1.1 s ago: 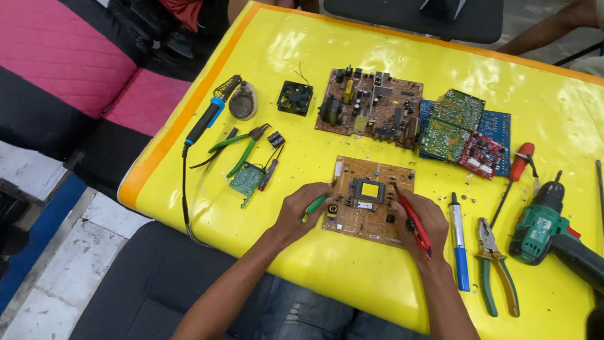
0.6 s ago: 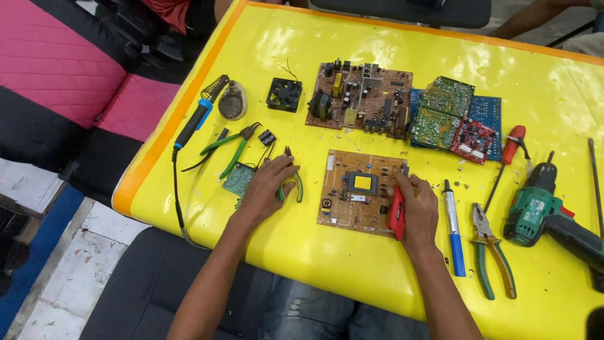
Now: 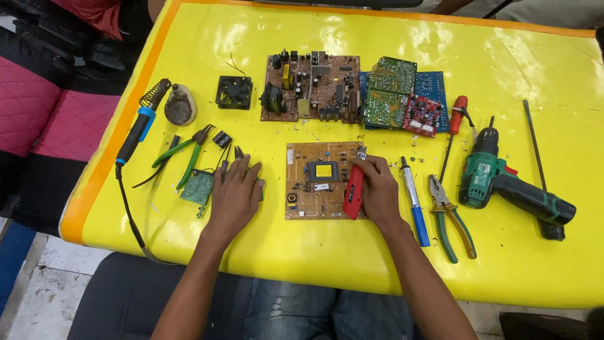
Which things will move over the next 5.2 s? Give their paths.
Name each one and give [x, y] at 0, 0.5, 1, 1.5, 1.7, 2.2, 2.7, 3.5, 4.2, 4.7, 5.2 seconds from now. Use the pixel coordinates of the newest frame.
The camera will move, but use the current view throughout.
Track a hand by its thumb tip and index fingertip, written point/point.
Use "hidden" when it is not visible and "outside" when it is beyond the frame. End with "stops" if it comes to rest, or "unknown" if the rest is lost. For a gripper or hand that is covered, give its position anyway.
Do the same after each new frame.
red utility knife: [355, 188] [361, 182] [389, 181] stops
blue and silver desoldering pump: [414, 202] [414, 202] [414, 202] [414, 202] [414, 202] [419, 195] [402, 189] [356, 198] [391, 174] [403, 188] [393, 189]
tan circuit board with yellow transformer: [326, 180] [326, 180] [326, 180] [326, 180] [326, 180] [326, 180] [326, 180] [323, 183] [329, 168] [326, 160] [323, 160]
left hand: [260, 180]/[259, 166] [327, 221]/[305, 180] [307, 223]/[297, 181] [305, 225]/[297, 184] [307, 227]/[298, 185] [315, 228]/[304, 186] [316, 228]/[304, 185] [322, 181]/[292, 156] [307, 148]/[309, 157] [310, 143]/[312, 148] [324, 155]/[279, 115]
right hand: [358, 178]/[351, 161] [371, 173]/[356, 156] [438, 163]/[418, 144] [413, 207]/[421, 194] [409, 201]/[416, 184] [415, 190]/[410, 178] [409, 193]/[396, 173] [338, 198]/[347, 172] [369, 156]/[374, 138] [372, 160]/[375, 153] [366, 159]/[368, 156]

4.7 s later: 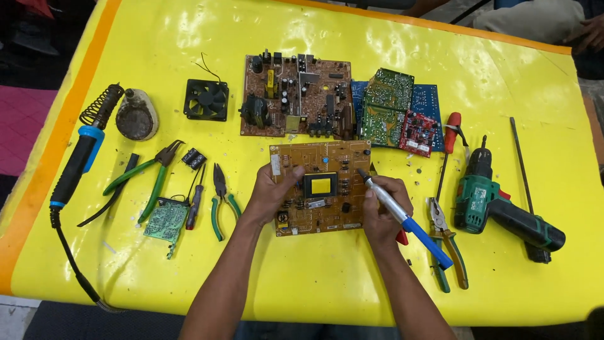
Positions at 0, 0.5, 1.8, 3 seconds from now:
blue and silver desoldering pump: [403, 218] [392, 217] [388, 197] [394, 194]
left hand: [301, 165]/[303, 171] [320, 183]/[266, 133] [324, 198]/[311, 174] [327, 197]/[304, 160]
right hand: [372, 188]/[375, 180] [365, 186]/[367, 182] [354, 181]/[353, 177] [355, 177]/[357, 174]

